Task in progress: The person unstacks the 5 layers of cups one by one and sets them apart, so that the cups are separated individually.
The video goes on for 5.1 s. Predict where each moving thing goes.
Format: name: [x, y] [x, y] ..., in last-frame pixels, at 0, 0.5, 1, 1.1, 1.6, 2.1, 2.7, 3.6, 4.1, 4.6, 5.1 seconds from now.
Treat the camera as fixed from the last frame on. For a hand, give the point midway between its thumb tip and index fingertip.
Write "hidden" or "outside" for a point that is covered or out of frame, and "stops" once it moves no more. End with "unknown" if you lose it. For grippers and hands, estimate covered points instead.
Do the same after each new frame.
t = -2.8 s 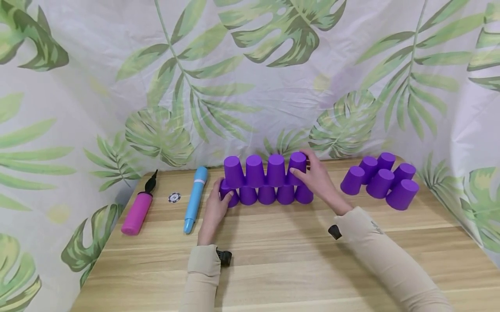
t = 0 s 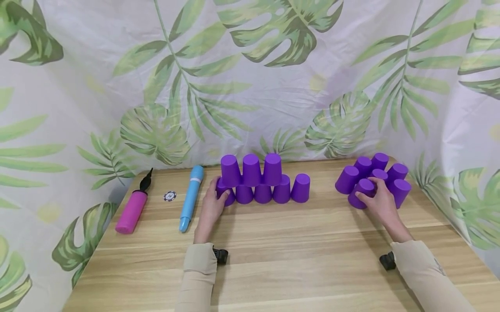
purple plastic cup: [273, 169] [273, 169] [273, 169] [273, 169] [271, 169] [273, 169] [326, 178] [390, 191] [386, 200] stops
right hand: [353, 186] [350, 173] [299, 154] [287, 153] [262, 156] [262, 161] [318, 170] [382, 183] [377, 191] [374, 193] [376, 184]

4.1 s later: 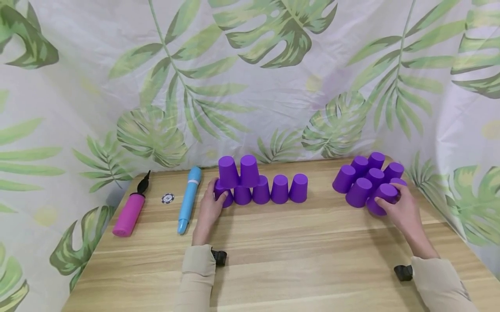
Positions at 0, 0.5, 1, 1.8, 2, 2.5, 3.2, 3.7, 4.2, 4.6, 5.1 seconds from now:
purple plastic cup: [249, 171] [249, 171] [249, 171] [249, 171] [249, 171] [252, 168] [357, 170] [430, 185] [421, 200] [415, 199] [411, 200]
right hand: [373, 190] [370, 192] [372, 183] [257, 153] [239, 155] [241, 162] [344, 168] [419, 177] [412, 192] [406, 192] [405, 191]

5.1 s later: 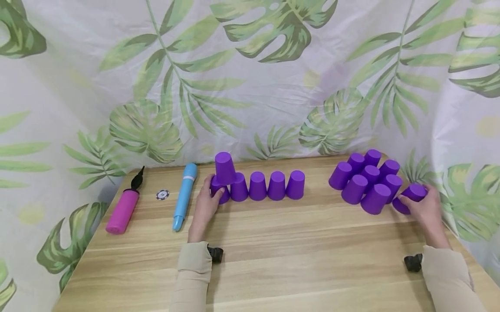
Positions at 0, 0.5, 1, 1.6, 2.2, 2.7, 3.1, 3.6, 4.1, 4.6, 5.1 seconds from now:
purple plastic cup: [409, 198] [419, 198] stops
purple plastic cup: [225, 168] [225, 168] [225, 168] [225, 168] [224, 168] [248, 172] [319, 181] [383, 197] [400, 205] [400, 206] [398, 208]
right hand: [401, 188] [391, 161] [301, 149] [219, 154] [214, 160] [239, 165] [311, 174] [377, 189] [394, 195] [395, 196] [390, 200]

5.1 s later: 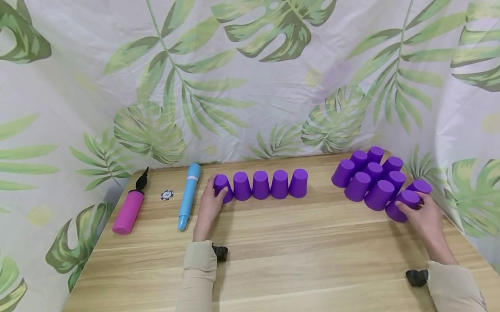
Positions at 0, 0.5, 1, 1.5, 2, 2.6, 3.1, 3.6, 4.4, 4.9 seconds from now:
purple plastic cup: [298, 183] [298, 183] [298, 183] [298, 183] [298, 183] [299, 182] [316, 189] [353, 204] [368, 206] [367, 205]
right hand: [393, 198] [405, 183] [347, 170] [305, 169] [291, 170] [289, 172] [306, 179] [342, 193] [357, 195] [358, 190]

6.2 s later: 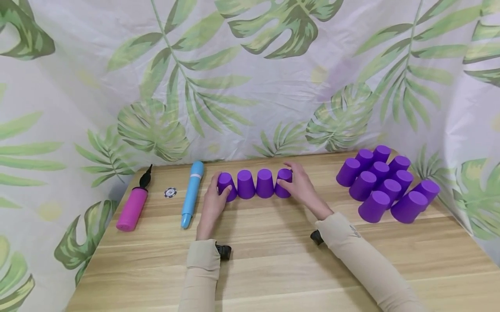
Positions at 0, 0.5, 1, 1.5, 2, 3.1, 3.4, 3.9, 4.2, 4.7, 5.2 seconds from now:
purple plastic cup: [284, 183] [287, 182] [327, 180] [332, 180] [333, 181] stops
right hand: [272, 171] [277, 172] [317, 170] [323, 170] [325, 170] [325, 170] [325, 170] [318, 169] [295, 170] [260, 174] [255, 176]

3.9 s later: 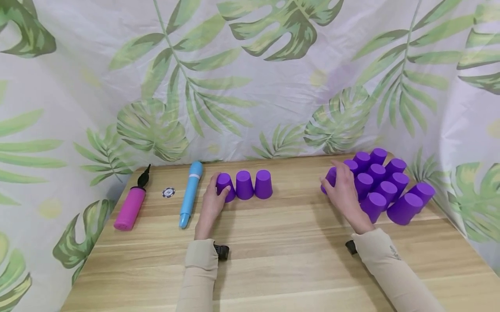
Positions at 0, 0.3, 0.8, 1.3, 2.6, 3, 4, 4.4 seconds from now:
purple plastic cup: [263, 185] [263, 185] [263, 185] [263, 184] [343, 200] [343, 198] [347, 194] [347, 194]
right hand: [316, 170] [293, 171] [259, 175] [254, 177] [333, 190] [336, 189] [304, 180] [254, 178]

